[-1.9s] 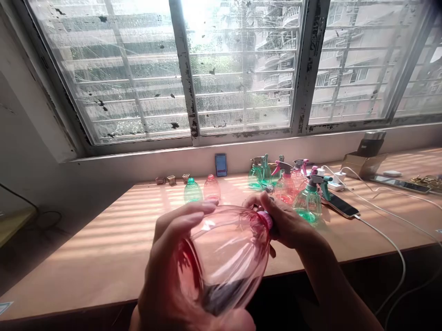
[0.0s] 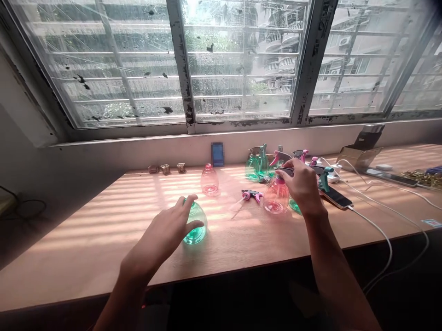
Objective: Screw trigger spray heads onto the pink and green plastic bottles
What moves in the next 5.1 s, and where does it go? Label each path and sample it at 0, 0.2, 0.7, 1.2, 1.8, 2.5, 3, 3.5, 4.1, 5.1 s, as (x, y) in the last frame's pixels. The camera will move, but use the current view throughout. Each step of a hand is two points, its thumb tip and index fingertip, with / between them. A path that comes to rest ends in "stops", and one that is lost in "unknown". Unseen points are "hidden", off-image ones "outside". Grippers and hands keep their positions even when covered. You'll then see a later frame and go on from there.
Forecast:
pink plastic bottle: (209, 180) (209, 180) (209, 180) (209, 180) (209, 180) (217, 190) (230, 218) (219, 209) (208, 210) (205, 196)
pink and grey trigger spray head: (251, 196) (251, 196) (245, 196) (245, 197) (237, 205) (240, 213) (299, 165) (327, 159) (258, 209) (277, 203)
green plastic bottle: (195, 224) (192, 228) (192, 228) (194, 229) (186, 201) stops
left hand: (199, 219)/(197, 199) (201, 224)/(194, 194) (204, 225)/(189, 220) (207, 229)/(197, 219) (193, 203)/(181, 180) (226, 181)/(221, 174) (232, 225)/(231, 200) (221, 218)/(222, 184) (211, 224)/(220, 190) unknown
right hand: (274, 163)/(279, 170) (276, 165)/(279, 169) (241, 200)/(237, 193) (235, 212)/(233, 203) (241, 216)/(236, 208) (244, 218)/(233, 205) (291, 172)/(300, 151) (312, 163)/(333, 140) (241, 227)/(236, 203) (242, 218)/(254, 200)

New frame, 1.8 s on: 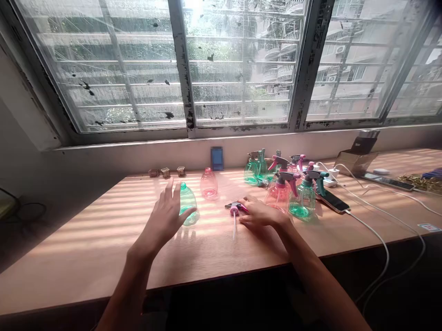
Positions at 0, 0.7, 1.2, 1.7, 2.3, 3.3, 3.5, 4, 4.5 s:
pink plastic bottle: (209, 184) (217, 194) (229, 221) (219, 212) (208, 213) (205, 199) (210, 199) (204, 198) (203, 188)
pink and grey trigger spray head: (237, 209) (239, 216) (295, 170) (321, 165) (255, 212) (273, 206) (276, 202) (263, 205) (266, 200)
left hand: (193, 206)/(182, 183) (226, 185)/(221, 178) (232, 228)/(231, 203) (220, 221)/(221, 188) (210, 226)/(220, 194) unknown
right hand: (240, 219)/(235, 212) (243, 221)/(233, 209) (288, 176)/(296, 157) (307, 169)/(325, 147) (239, 230)/(235, 206) (240, 221)/(252, 204) (247, 214)/(254, 200) (242, 210)/(247, 201) (247, 203)/(249, 196)

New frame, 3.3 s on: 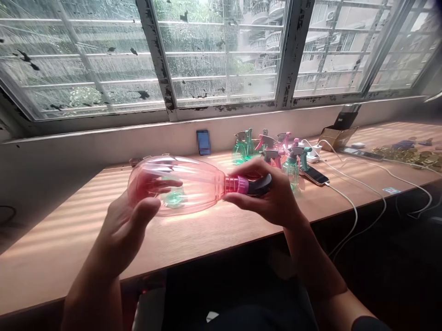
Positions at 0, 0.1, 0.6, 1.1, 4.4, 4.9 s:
pink plastic bottle: (180, 185) (185, 184) (178, 184) (177, 174) (155, 175) (154, 187)
pink and grey trigger spray head: (252, 186) (254, 181) (242, 185) (246, 180) (236, 190) (258, 189)
right hand: (218, 204)/(231, 185) (224, 196)/(234, 181) (220, 192)/(227, 183) (226, 185)/(229, 178) (225, 190)/(214, 188) (221, 211)/(232, 187)

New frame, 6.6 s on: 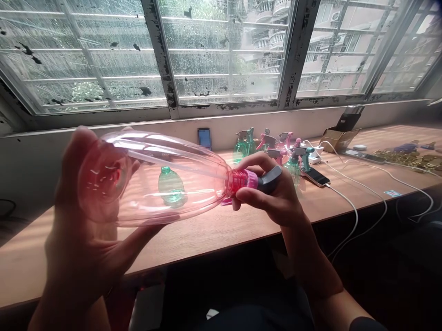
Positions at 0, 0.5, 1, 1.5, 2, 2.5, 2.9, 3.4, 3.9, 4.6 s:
pink plastic bottle: (156, 177) (165, 177) (168, 172) (164, 170) (161, 178) (163, 175) (163, 169) (164, 167) (172, 173) (168, 159)
pink and grey trigger spray head: (262, 180) (259, 177) (256, 179) (257, 176) (266, 179) (261, 177) (265, 181) (252, 180) (253, 177) (253, 188)
right hand: (229, 206)/(238, 177) (230, 198)/(235, 176) (224, 203)/(236, 176) (222, 198)/(233, 176) (227, 203)/(240, 178) (224, 201)/(236, 177) (225, 204)/(238, 176) (233, 182)/(229, 182) (229, 189)/(232, 182) (219, 205)/(237, 181)

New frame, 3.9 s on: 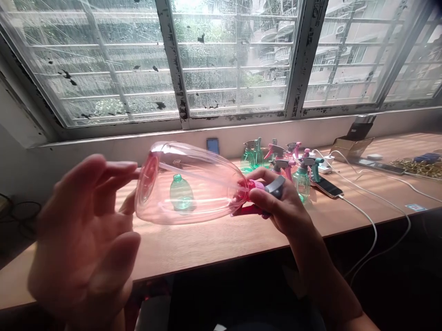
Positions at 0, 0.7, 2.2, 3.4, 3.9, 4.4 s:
pink plastic bottle: (191, 183) (192, 173) (183, 215) (248, 177) (241, 181) (241, 181)
pink and grey trigger spray head: (267, 191) (265, 201) (245, 200) (255, 151) (260, 159) (260, 159)
left hand: (157, 232)/(94, 159) (186, 201)/(155, 158) (165, 207)/(166, 187) (191, 194)/(182, 177) (192, 197)/(188, 186) (192, 198)/(189, 188)
right hand: (243, 199)/(244, 193) (233, 214)/(249, 192) (250, 175)/(228, 194) (241, 153)/(244, 148) (219, 181)/(220, 175) unknown

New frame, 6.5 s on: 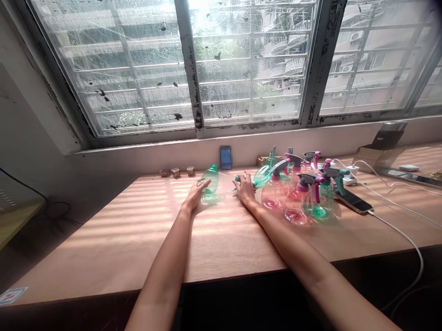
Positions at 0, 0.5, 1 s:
left hand: (208, 180)/(208, 179) (197, 176)/(199, 176) (196, 176)/(196, 176)

